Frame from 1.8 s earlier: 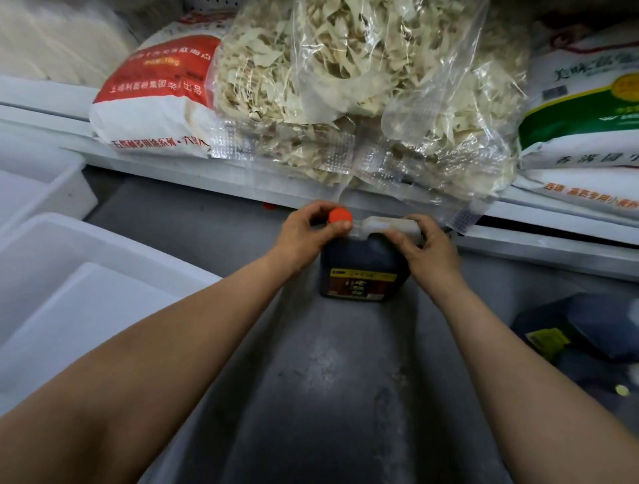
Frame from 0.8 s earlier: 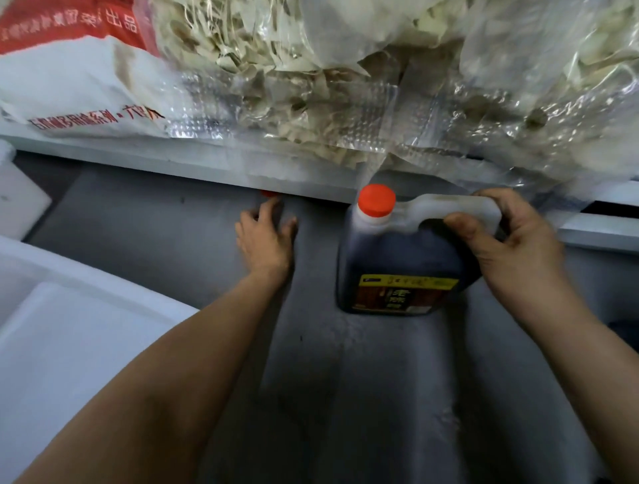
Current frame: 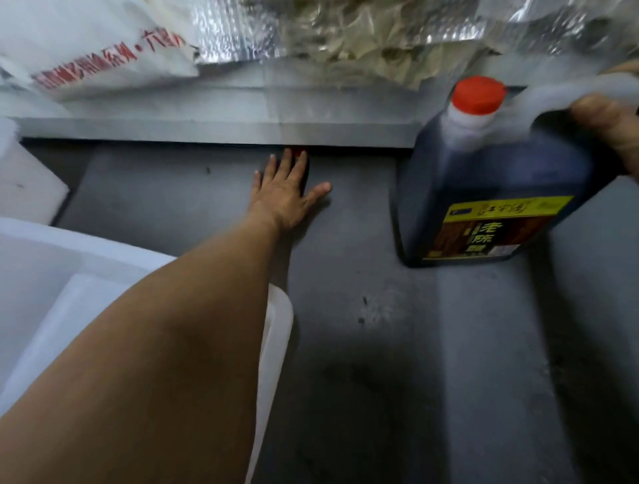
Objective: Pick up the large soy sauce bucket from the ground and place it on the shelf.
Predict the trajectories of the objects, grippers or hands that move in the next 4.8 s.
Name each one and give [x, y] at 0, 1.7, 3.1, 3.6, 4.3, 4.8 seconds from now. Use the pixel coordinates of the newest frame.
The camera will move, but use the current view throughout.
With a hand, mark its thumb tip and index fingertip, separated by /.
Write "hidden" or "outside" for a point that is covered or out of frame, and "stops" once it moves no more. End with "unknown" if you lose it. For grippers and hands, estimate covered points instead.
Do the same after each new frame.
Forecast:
large dark vinegar jug with red cap and red-yellow label: hidden hidden [508, 197] [549, 235] hidden hidden
small red bottle cap: hidden hidden [411, 200] [449, 230] hidden hidden

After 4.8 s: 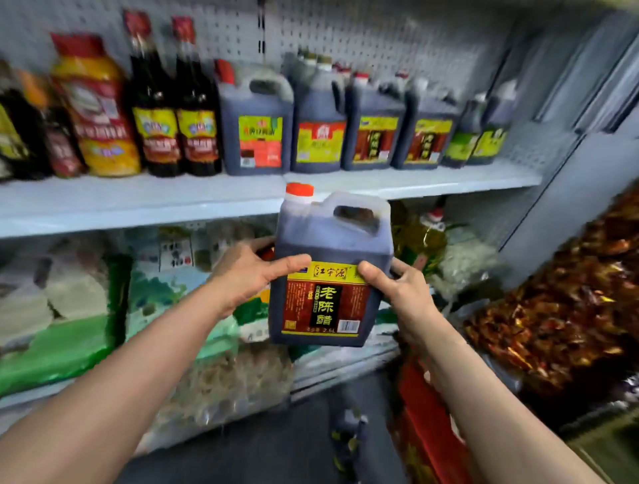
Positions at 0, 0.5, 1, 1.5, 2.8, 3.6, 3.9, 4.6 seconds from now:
large dark vinegar jug with red cap and red-yellow label: [327, 271] [436, 147] [450, 135] [452, 132] [447, 139] stops
small red bottle cap: [268, 255] [390, 132] hidden hidden [423, 75] [418, 79] [417, 81] [413, 83]
left hand: [315, 259]/[301, 248] [438, 133]/[404, 127] [455, 129]/[421, 120] [462, 125]/[421, 120] [435, 76]/[424, 70] [438, 80]/[415, 74] [422, 87]/[423, 74] [420, 89]/[419, 73]
right hand: [355, 270]/[358, 263] [457, 143]/[453, 139] [465, 134]/[459, 129] [465, 132]/[464, 122] [458, 69]/[445, 75] stops

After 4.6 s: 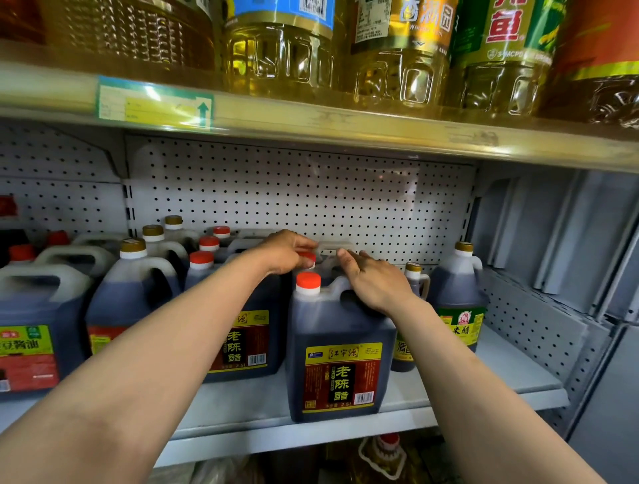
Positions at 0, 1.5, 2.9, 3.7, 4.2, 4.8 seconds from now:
large dark vinegar jug with red cap and red-yellow label: [340, 349] [338, 331] [337, 333] [328, 311] stops
small red bottle cap: [306, 257] [303, 244] stops
left hand: [308, 269]/[314, 245] [317, 383]/[278, 314] [319, 362]/[317, 264] [306, 333]/[317, 255] [305, 330]/[315, 254] [282, 384]/[264, 336]
right hand: [342, 252]/[341, 248] [351, 385]/[381, 318] [353, 359]/[365, 264] [344, 334]/[352, 252] [345, 333]/[354, 252] [331, 401]/[360, 337]

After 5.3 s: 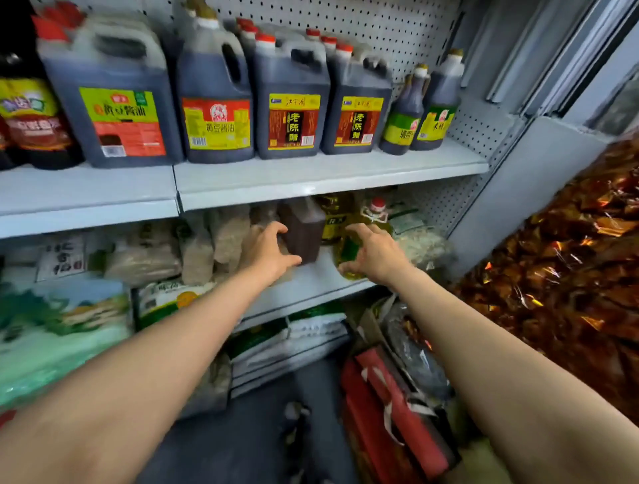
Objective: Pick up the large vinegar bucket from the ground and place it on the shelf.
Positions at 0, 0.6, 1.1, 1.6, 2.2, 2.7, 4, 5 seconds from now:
small spouted rice vinegar bottle with green-yellow label: hidden [296, 471] [296, 471] [292, 479] outside outside outside outside
small spouted rice vinegar bottle with green-yellow label: hidden [288, 445] [288, 445] [288, 445] [288, 445] [288, 445] [288, 443] outside
left hand: [299, 258]/[284, 232] [297, 383]/[280, 363] outside outside outside/[283, 480] [290, 475]/[290, 478] [297, 463]/[281, 438] outside
right hand: [339, 269]/[351, 229] [333, 387]/[343, 364] [315, 470]/[319, 474] [301, 482]/[298, 473] outside outside/[300, 478] outside outside

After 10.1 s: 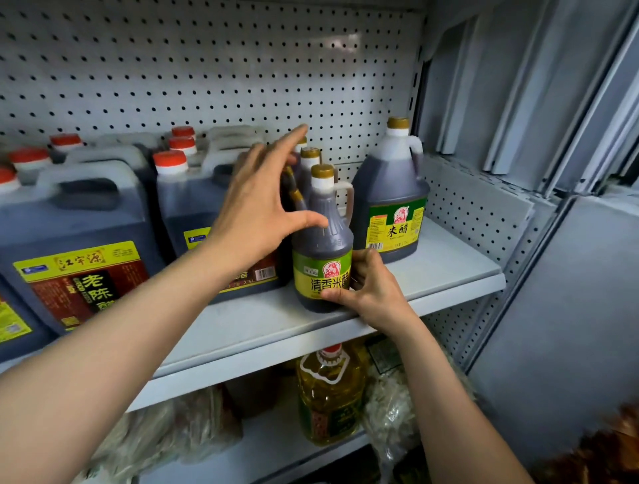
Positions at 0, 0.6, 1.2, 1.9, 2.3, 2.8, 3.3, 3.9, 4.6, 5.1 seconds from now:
small spouted rice vinegar bottle with green-yellow label: [323, 245] [319, 232] [315, 219] [317, 221] [328, 225] [328, 225] [328, 225] hidden hidden hidden
left hand: [326, 224]/[305, 133] [323, 207]/[322, 150] [317, 195]/[310, 141] [319, 197]/[311, 141] [277, 193]/[267, 119] [134, 471]/[143, 400] outside outside outside outside
right hand: [321, 293]/[347, 258] [315, 274]/[342, 246] [311, 257]/[333, 233] [318, 259]/[334, 235] [317, 269]/[349, 241] outside/[265, 419] outside outside outside outside

